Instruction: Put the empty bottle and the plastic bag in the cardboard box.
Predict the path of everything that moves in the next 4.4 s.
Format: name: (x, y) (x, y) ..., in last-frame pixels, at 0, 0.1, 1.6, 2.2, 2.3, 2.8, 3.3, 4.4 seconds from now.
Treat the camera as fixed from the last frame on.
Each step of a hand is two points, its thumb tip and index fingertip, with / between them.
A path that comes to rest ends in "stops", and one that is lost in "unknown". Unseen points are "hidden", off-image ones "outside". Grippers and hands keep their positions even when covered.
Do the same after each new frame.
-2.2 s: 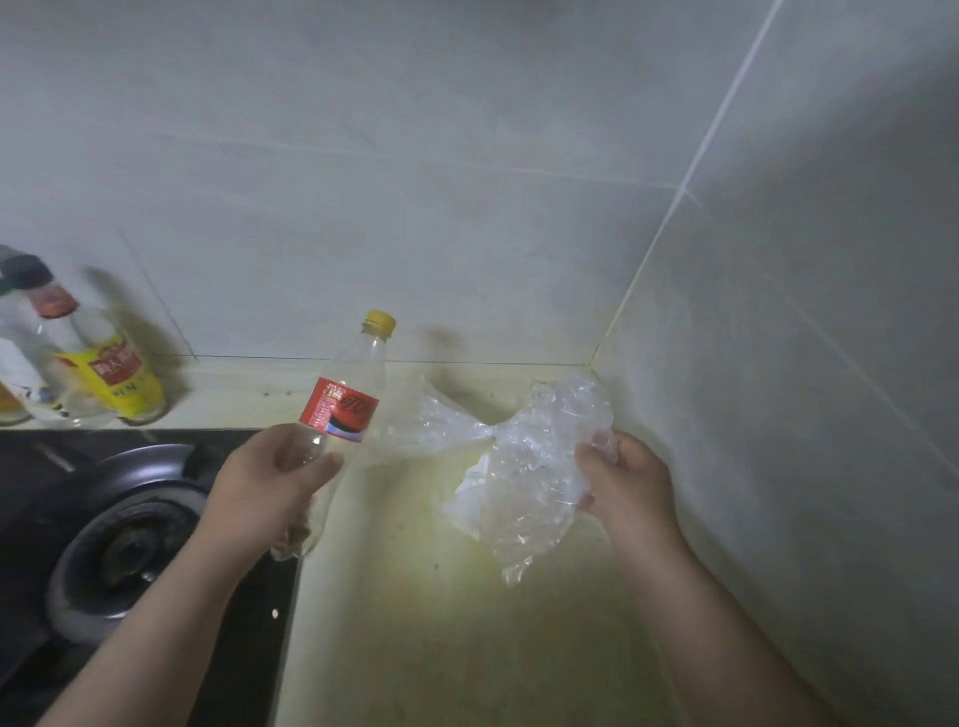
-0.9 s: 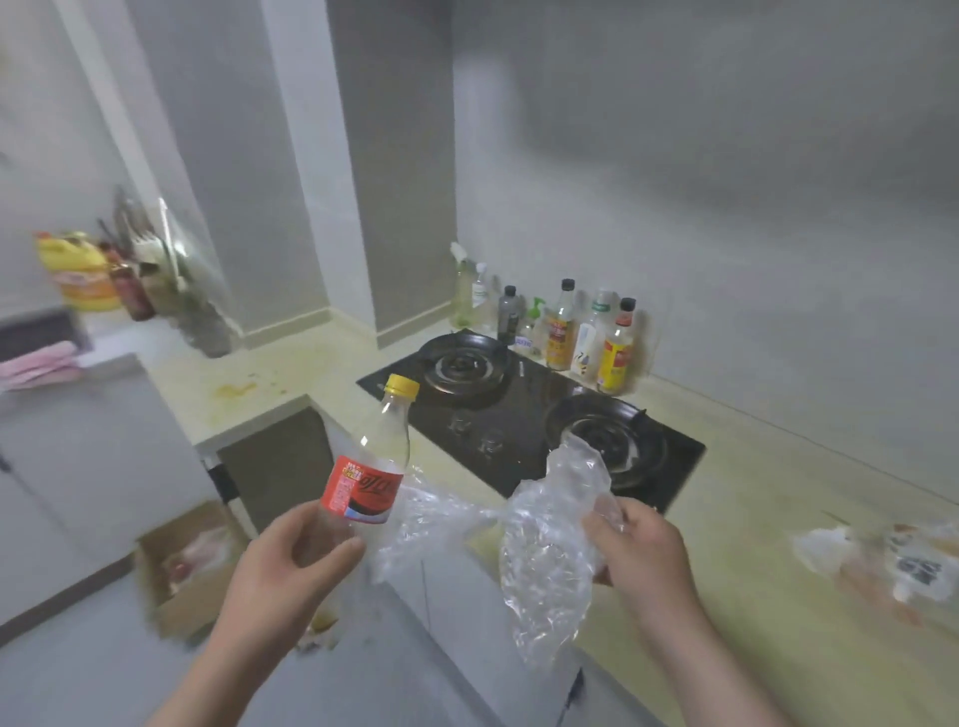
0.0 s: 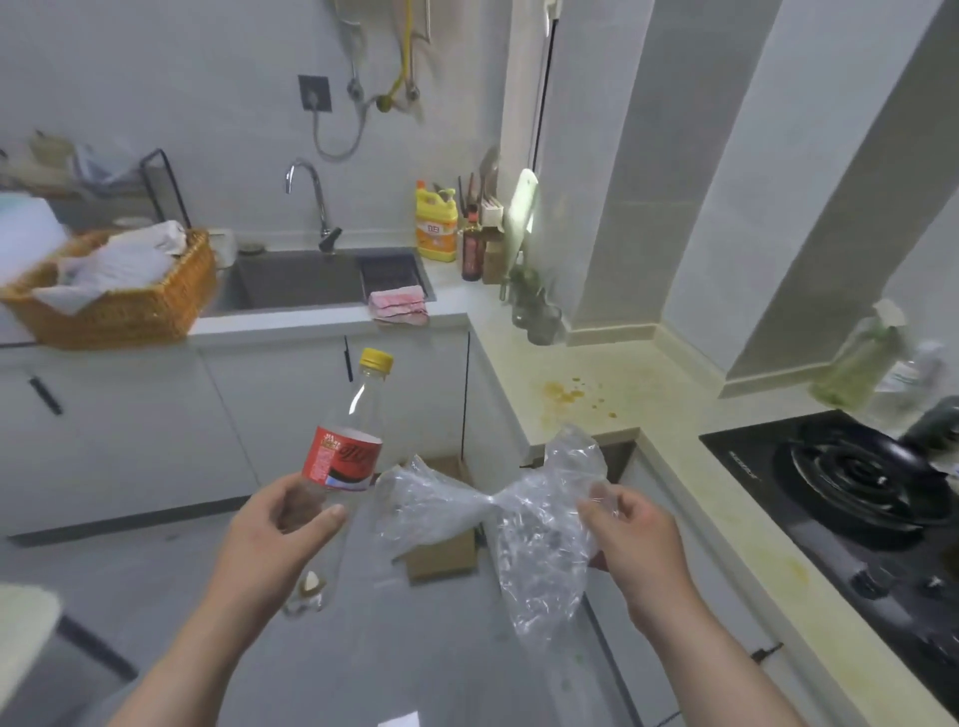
empty plastic bottle with red label and yellow cap: (339, 477) (320, 459) (389, 435) (416, 482) (417, 488) (421, 504) stops
knotted clear plastic bag: (524, 528) (502, 507) (441, 450) (444, 493) (440, 496) (438, 505) stops
left hand: (353, 519)/(336, 486) (331, 493)/(315, 466) (393, 444)/(388, 437) (423, 488)/(421, 486) (423, 494)/(422, 496) (426, 509)/(416, 509) (418, 463)/(418, 459) (420, 333)/(427, 327)
right hand: (579, 506)/(575, 510) (547, 484)/(547, 489) (450, 429)/(450, 434) (450, 470)/(452, 481) (446, 474)/(444, 481) (439, 487)/(438, 487) (430, 461)/(432, 457) (475, 341)/(483, 336)

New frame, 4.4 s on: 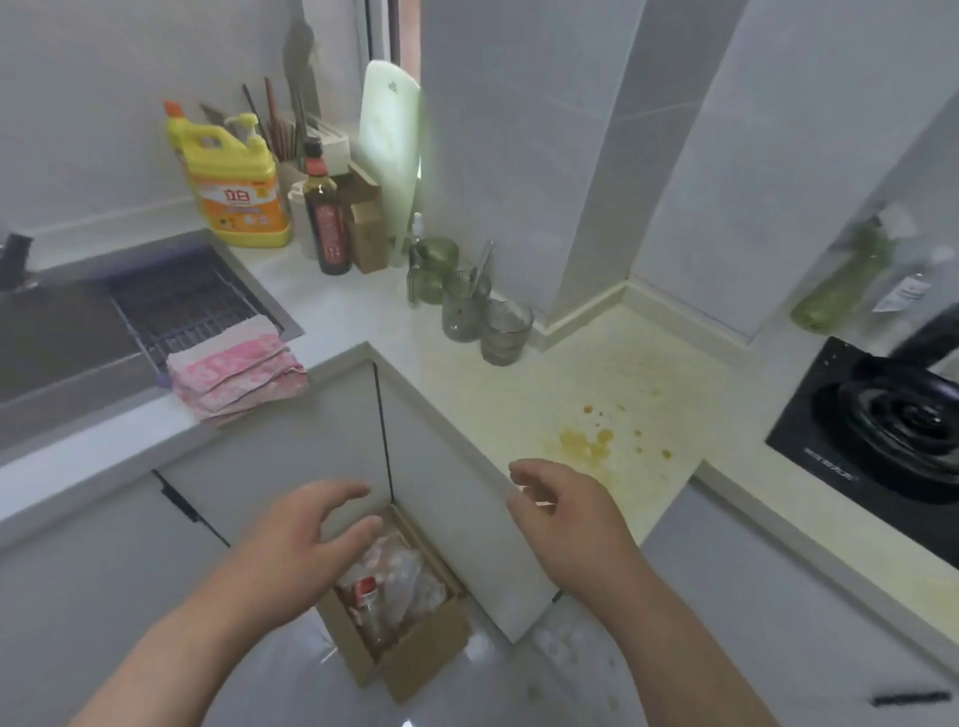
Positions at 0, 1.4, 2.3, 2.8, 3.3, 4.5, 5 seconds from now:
left hand: (380, 515)/(376, 477) outside outside outside outside outside outside

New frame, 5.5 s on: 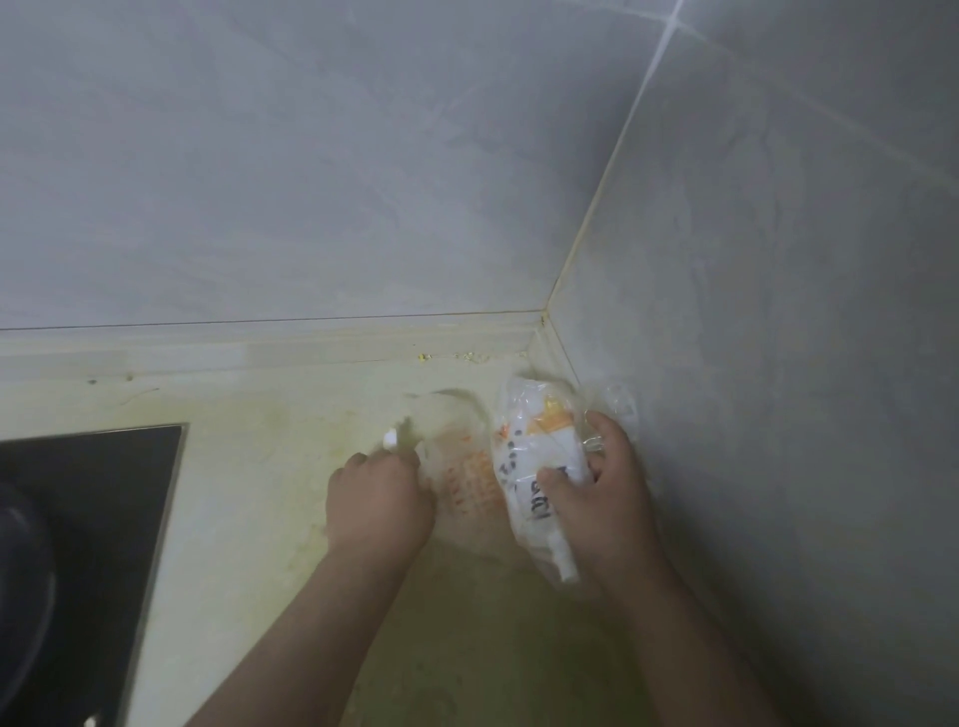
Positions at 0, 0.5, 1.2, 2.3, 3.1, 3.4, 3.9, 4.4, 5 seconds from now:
white wrapper with orange and black print: (539, 468) (541, 482) (592, 660) hidden hidden hidden hidden hidden hidden
translucent bag with orange text and tissue: (462, 480) (383, 464) (72, 694) hidden hidden hidden hidden hidden hidden
left hand: (421, 481)/(413, 474) (326, 480)/(323, 509) outside unknown
right hand: (545, 470)/(583, 407) (551, 484)/(570, 420) (618, 662)/(643, 559) unknown

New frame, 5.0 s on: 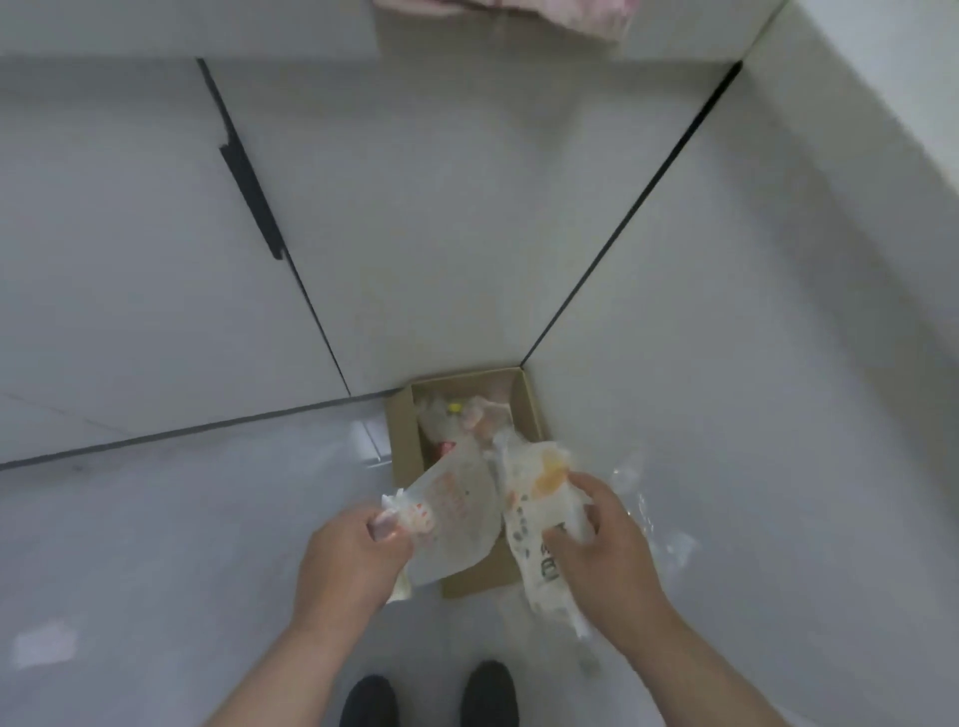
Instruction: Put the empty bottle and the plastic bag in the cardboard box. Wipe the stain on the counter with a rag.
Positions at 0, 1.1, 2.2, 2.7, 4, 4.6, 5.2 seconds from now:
white wrapper with orange and black print: (542, 522) (507, 488) stops
translucent bag with orange text and tissue: (445, 514) (547, 607) (547, 607) (547, 607) (547, 607) (547, 607) hidden
left hand: (402, 531)/(396, 546) (468, 486)/(465, 491) (439, 494)/(436, 493) (411, 501)/(406, 456) unknown
right hand: (552, 531)/(563, 471) (513, 490)/(519, 470) (531, 509)/(533, 490) (585, 521)/(584, 471) unknown

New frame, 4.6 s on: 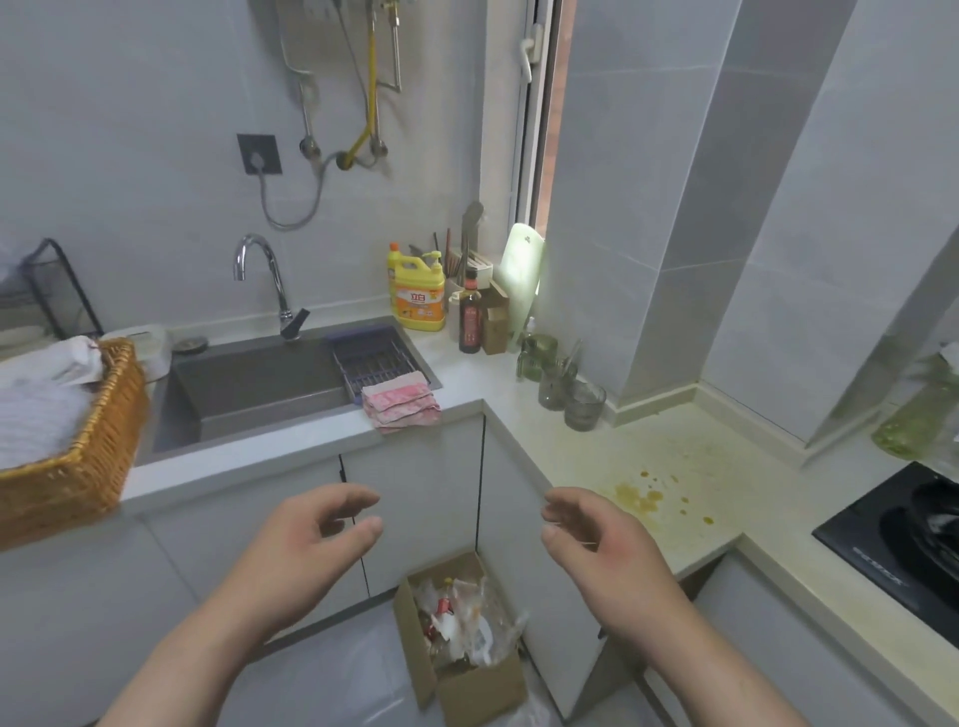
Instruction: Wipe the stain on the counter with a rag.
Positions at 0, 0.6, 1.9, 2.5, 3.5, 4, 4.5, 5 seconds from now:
pink and white rag: (400, 402) (400, 402) (400, 402) (400, 401) (393, 384) (420, 374) (470, 472) (604, 567)
left hand: (381, 522)/(384, 498) (284, 468)/(286, 448) (375, 349)/(379, 341) (388, 373)/(393, 368) (376, 365)/(394, 367) (418, 335)/(435, 344) (476, 408)/(504, 434) (606, 505)/(625, 502)
right hand: (542, 527)/(540, 494) (418, 462)/(421, 433) (439, 360)/(438, 351) (415, 374)/(419, 371) (406, 365)/(398, 353) (439, 361)/(441, 361) (481, 451)/(490, 458) (649, 593)/(658, 589)

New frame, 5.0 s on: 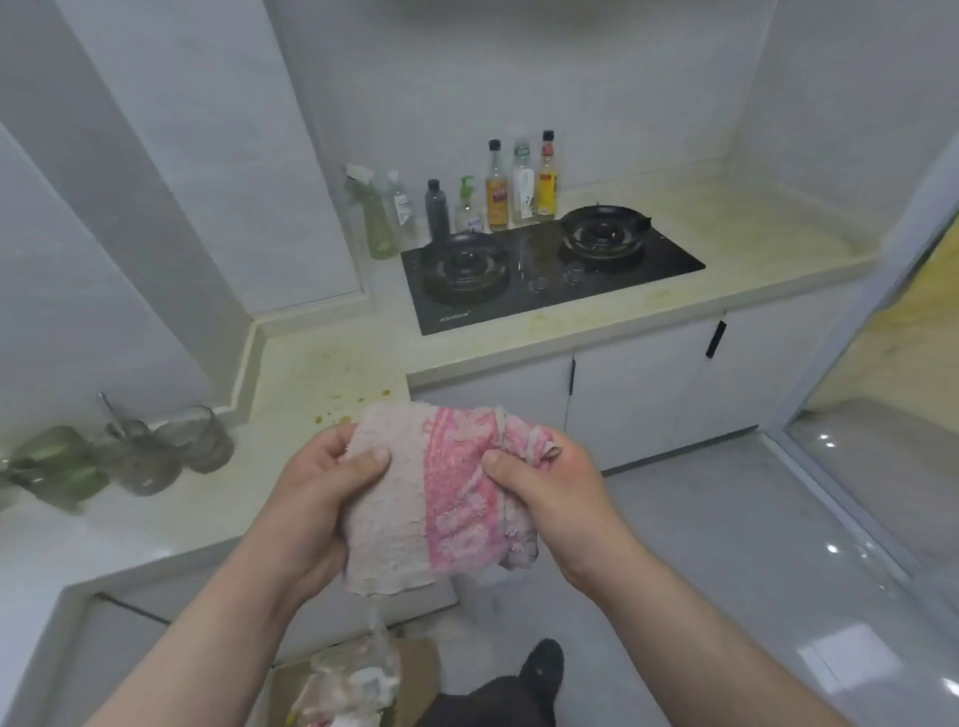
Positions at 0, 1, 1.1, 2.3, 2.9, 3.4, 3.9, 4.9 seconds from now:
pink and white rag: (437, 495) (609, 273) (629, 268) (799, 204) (803, 187) (812, 198) (823, 209) (828, 236)
left hand: (402, 455)/(396, 437) (598, 253)/(586, 261) (619, 255)/(606, 255) (768, 213)/(763, 190) (780, 157)/(788, 175) (802, 194)/(784, 189) (805, 176)/(812, 193) (794, 225)/(787, 223)
right hand: (485, 460)/(485, 449) (641, 276)/(640, 273) (660, 269)/(659, 267) (820, 204)/(814, 196) (797, 181)/(789, 181) (820, 194)/(816, 195) (814, 202)/(808, 205) (829, 248)/(839, 238)

